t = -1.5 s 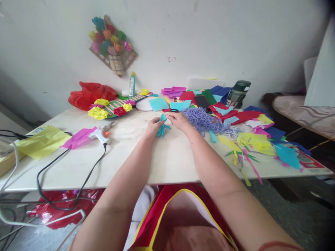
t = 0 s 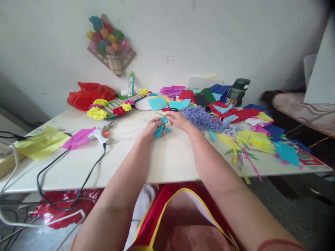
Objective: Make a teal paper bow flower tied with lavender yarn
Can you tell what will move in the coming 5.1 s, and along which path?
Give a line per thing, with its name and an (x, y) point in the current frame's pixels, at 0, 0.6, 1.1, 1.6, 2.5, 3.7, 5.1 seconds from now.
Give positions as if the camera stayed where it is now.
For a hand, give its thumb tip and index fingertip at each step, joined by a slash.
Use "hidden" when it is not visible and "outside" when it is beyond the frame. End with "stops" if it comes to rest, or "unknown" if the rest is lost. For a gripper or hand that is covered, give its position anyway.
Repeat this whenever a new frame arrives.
thin wooden skewer: (164, 117) (166, 117) (165, 117) (166, 118) (169, 119) (178, 121) (178, 121)
left hand: (166, 123)/(166, 120) (164, 123)/(165, 121) (165, 120)/(164, 121) (163, 120)/(164, 120) (163, 118)/(161, 121) stops

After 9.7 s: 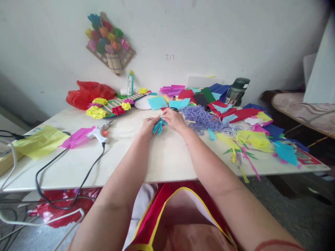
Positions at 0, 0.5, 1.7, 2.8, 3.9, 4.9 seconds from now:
left hand: (162, 115)/(161, 120) (162, 116)/(162, 122) (161, 118)/(161, 118) (159, 119)/(160, 117) (159, 118)/(157, 113) (161, 115)/(160, 119)

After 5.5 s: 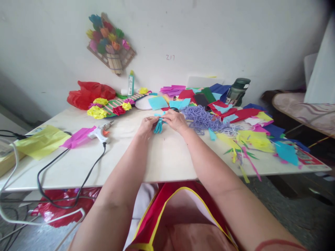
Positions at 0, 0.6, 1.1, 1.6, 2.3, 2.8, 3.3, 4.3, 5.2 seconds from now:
teal paper bow flower: (159, 123) (158, 123) (158, 124) (158, 123) (154, 123) (154, 122) (153, 119) (150, 117) (149, 116)
left hand: (160, 117)/(160, 119) (161, 118)/(159, 120) (161, 117)/(160, 119) (159, 115)/(160, 118) (156, 116)/(157, 115) (157, 116)/(155, 117) (153, 114)/(153, 115) (147, 111)/(149, 113) (142, 111)/(148, 109)
right hand: (163, 119)/(161, 117) (164, 120)/(160, 118) (163, 119)/(161, 120) (162, 118)/(161, 119) (161, 119)/(159, 119) (160, 118)/(159, 118) (161, 118)/(162, 117) (173, 120)/(174, 121) (169, 119)/(169, 120)

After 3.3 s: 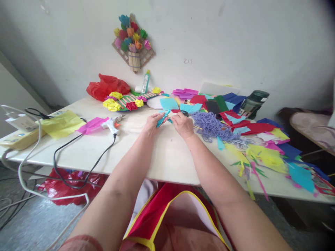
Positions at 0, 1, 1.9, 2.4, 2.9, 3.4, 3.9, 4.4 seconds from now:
teal paper bow flower: (164, 119) (161, 116) (160, 115) (131, 114) (87, 122) (104, 112) (145, 112) (159, 120)
thin wooden skewer: (184, 122) (182, 123) (191, 129) (190, 132) (190, 132) (190, 132) (190, 132) hidden
white hot glue gun: (111, 124) (111, 124) (111, 124) (111, 124) (111, 124) (129, 117) (184, 100) (188, 110)
left hand: (164, 114)/(164, 114) (159, 110)/(160, 112) (154, 109)/(160, 109) (122, 110)/(126, 110) (71, 118)/(82, 116) (89, 107)/(98, 107) (137, 102)/(141, 108) (155, 112)/(158, 115)
right hand: (172, 118)/(172, 118) (182, 122)/(182, 124) (178, 121)/(178, 122) (143, 123)/(143, 123) (108, 132)/(111, 125) (130, 124)/(134, 118) (178, 103)/(184, 100) (179, 112)/(181, 115)

